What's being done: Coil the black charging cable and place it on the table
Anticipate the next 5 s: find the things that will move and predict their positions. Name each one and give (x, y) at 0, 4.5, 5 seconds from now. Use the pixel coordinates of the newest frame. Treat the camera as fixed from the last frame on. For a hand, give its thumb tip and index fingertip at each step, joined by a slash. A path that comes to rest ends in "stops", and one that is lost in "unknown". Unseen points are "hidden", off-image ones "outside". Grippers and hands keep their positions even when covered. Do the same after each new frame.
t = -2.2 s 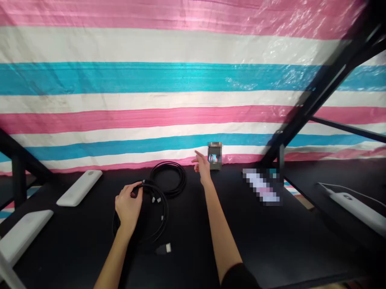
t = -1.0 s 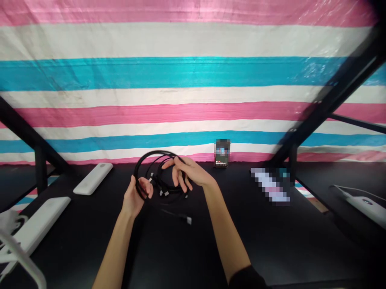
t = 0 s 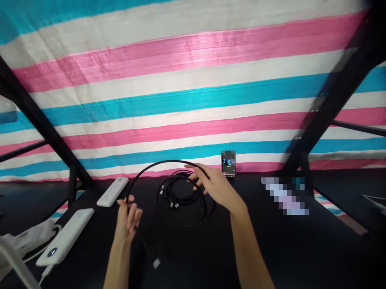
black charging cable: (172, 181) hidden outside

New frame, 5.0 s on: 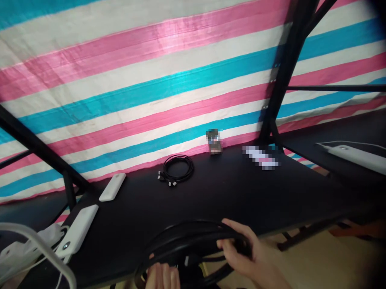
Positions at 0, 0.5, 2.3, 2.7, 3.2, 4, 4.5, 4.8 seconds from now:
black charging cable: (193, 249) (179, 269) (204, 217) (203, 216) (201, 217) (186, 211) (179, 164) (179, 167)
right hand: (216, 245)/(214, 228) (222, 261)/outside (210, 201)/(216, 213) (210, 199)/(206, 196) (210, 198)/(204, 196) (195, 212)/(194, 220) (186, 167)/(190, 176) (189, 164)/(189, 169)

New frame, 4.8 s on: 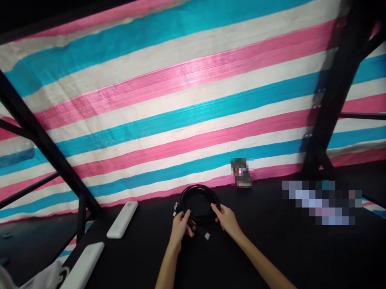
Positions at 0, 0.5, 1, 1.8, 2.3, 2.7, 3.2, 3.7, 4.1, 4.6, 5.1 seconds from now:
left hand: (192, 207)/(191, 215) (187, 207)/(185, 209) (182, 208)/(177, 204) (186, 211)/(183, 205) (188, 209)/(180, 201) (183, 207)/(180, 202) (183, 209)/(181, 206) (174, 211)/(176, 211) (188, 214)/(186, 202) stops
right hand: (212, 203)/(211, 207) (209, 203)/(209, 198) (211, 206)/(214, 193) (212, 207)/(213, 194) (213, 204)/(211, 200) (214, 204)/(215, 194) (215, 208)/(215, 196) (223, 202)/(220, 197) (218, 211)/(217, 203) (212, 209)/(214, 193) (212, 210)/(212, 198)

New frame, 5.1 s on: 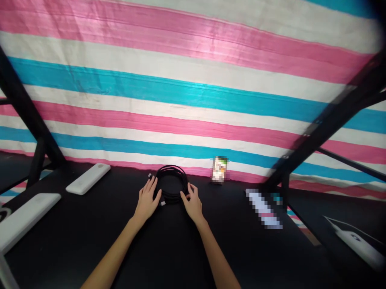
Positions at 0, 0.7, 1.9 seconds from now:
left hand: (160, 190)/(158, 178) (155, 188)/(159, 189) (153, 188)/(156, 191)
right hand: (183, 192)/(186, 182) (192, 192)/(191, 186) (221, 187)/(223, 181)

